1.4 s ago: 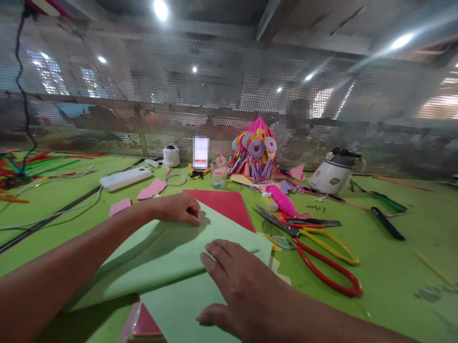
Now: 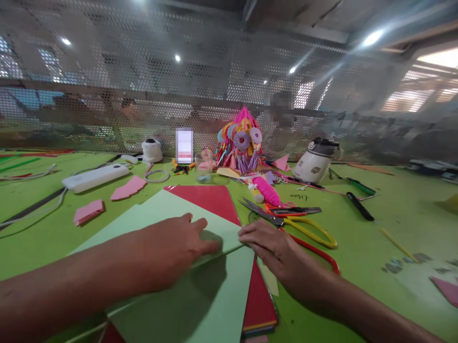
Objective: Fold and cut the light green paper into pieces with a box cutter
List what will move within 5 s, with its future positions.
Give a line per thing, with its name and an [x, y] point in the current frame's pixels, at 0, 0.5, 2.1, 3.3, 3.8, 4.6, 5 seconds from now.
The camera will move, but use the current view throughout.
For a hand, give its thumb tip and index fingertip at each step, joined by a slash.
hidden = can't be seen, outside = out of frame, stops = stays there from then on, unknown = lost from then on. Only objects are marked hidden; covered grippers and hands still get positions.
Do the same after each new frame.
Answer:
light green paper sheet: [154, 243] [144, 248] [132, 250] [220, 240] [237, 278] [195, 261] [181, 314]
left hand: [185, 256]/[212, 250] [209, 267]/[223, 250] [208, 258]/[212, 248] outside/[256, 320] [178, 274]/[183, 248] [135, 337]/[152, 323] outside/[137, 332]
right hand: [251, 242]/[237, 244] [261, 251]/[237, 243] [248, 245]/[238, 244] [233, 203]/[237, 204] [236, 213]/[240, 209] outside/[253, 319] [246, 317]/[234, 320]

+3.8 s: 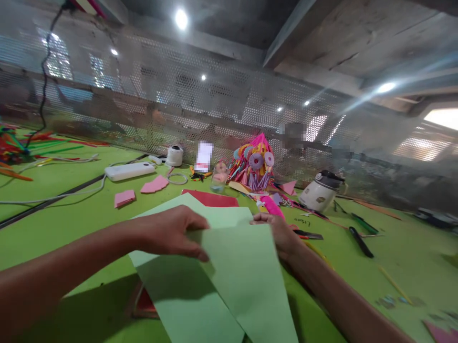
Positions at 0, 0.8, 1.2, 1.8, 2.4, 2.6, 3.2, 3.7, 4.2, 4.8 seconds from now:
light green paper sheet: [247, 276] [219, 251] [213, 284] [207, 264] [201, 251] [198, 248] [194, 249] [198, 254] [195, 254] [193, 255]
left hand: [207, 258]/[207, 241] [172, 298]/[183, 292] [164, 313]/[172, 295] unknown
right hand: [249, 223]/[251, 222] [294, 330]/[263, 302] [266, 286]/[256, 289] [241, 256]/[241, 262] [210, 222]/[218, 227] [208, 220]/[215, 225] [208, 215]/[213, 222] [210, 217]/[215, 224] [208, 219]/[213, 223] [207, 218]/[211, 222]

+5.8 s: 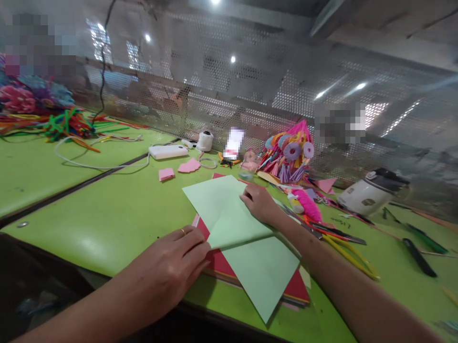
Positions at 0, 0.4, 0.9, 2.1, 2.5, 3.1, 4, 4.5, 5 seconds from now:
light green paper sheet: [233, 219] [232, 219] [231, 222] [230, 222] [231, 223] [231, 223] [234, 222] [239, 216] [240, 207]
left hand: [209, 258]/[215, 255] [199, 266]/[215, 246] [207, 274]/[216, 254] [203, 271]/[208, 252] [204, 272]/[208, 252] [208, 273]/[210, 252] [224, 279]/[219, 245] [234, 281]/[232, 251] [227, 222]/[233, 223]
right hand: [242, 196]/[246, 201] [242, 197]/[245, 201] [242, 198]/[245, 202] [244, 197]/[245, 201] [243, 197]/[245, 200] [245, 197]/[246, 201] [246, 198]/[245, 200] [237, 201]/[237, 194] [230, 219]/[233, 215]

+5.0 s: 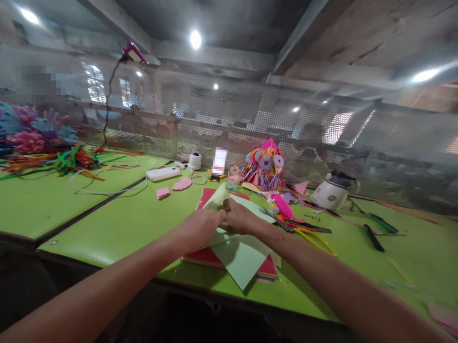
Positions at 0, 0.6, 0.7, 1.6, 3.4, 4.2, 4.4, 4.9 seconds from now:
light green paper sheet: [223, 212] [224, 210] [226, 210] [231, 215] [225, 219] [226, 213] [229, 213] [234, 215]
right hand: [217, 223]/[220, 220] [227, 221]/[225, 220] [229, 227]/[226, 226] [263, 238]/[257, 243] [178, 289]/[186, 252] [244, 237]/[240, 238] [242, 239]/[241, 243] [227, 239]/[223, 238]

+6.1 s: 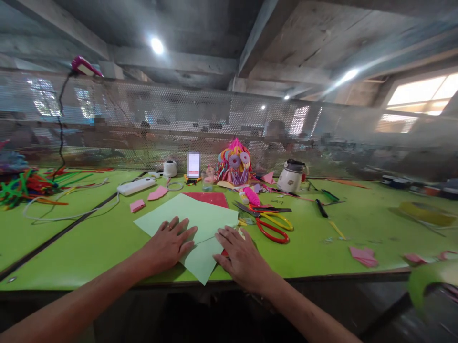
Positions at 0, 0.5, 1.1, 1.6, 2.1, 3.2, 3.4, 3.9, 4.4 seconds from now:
light green paper sheet: [195, 217] [192, 218] [191, 219] [192, 219] [189, 225] [202, 210] [212, 221] [213, 225] [213, 235]
left hand: [190, 241]/[196, 228] [190, 241]/[196, 228] [189, 243]/[195, 229] [189, 241]/[194, 229] [188, 231]/[191, 225] [187, 225]/[198, 222] [185, 217]/[193, 219] [182, 218]/[191, 219] [185, 215]/[193, 217]
right hand: [216, 255]/[215, 235] [219, 249]/[224, 230] [222, 247]/[225, 222] [231, 235]/[232, 225] [225, 239]/[213, 237] [201, 232]/[200, 230] [222, 213]/[214, 208] [236, 215]/[221, 206] [231, 206]/[224, 203]

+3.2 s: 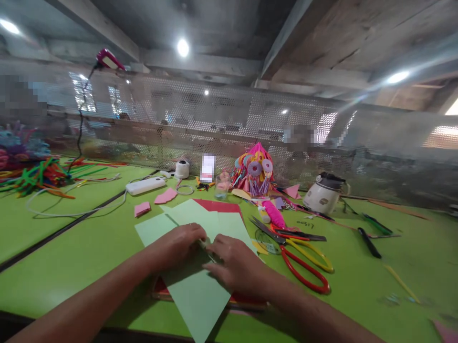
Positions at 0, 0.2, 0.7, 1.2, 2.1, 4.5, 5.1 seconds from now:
light green paper sheet: [213, 229] [225, 245] [226, 249] [224, 263] [223, 255] [220, 244] [214, 243]
left hand: [193, 245]/[207, 243] [191, 234]/[202, 238] [188, 235]/[199, 238] [191, 232]/[202, 237] [197, 230]/[206, 235] [188, 259]/[191, 257] [186, 250]/[171, 260]
right hand: [210, 261]/[208, 256] [239, 238]/[229, 229] [254, 240]/[236, 224] [248, 225]/[240, 220] [242, 224]/[242, 219] [254, 251]/[259, 258] [244, 238]/[256, 248]

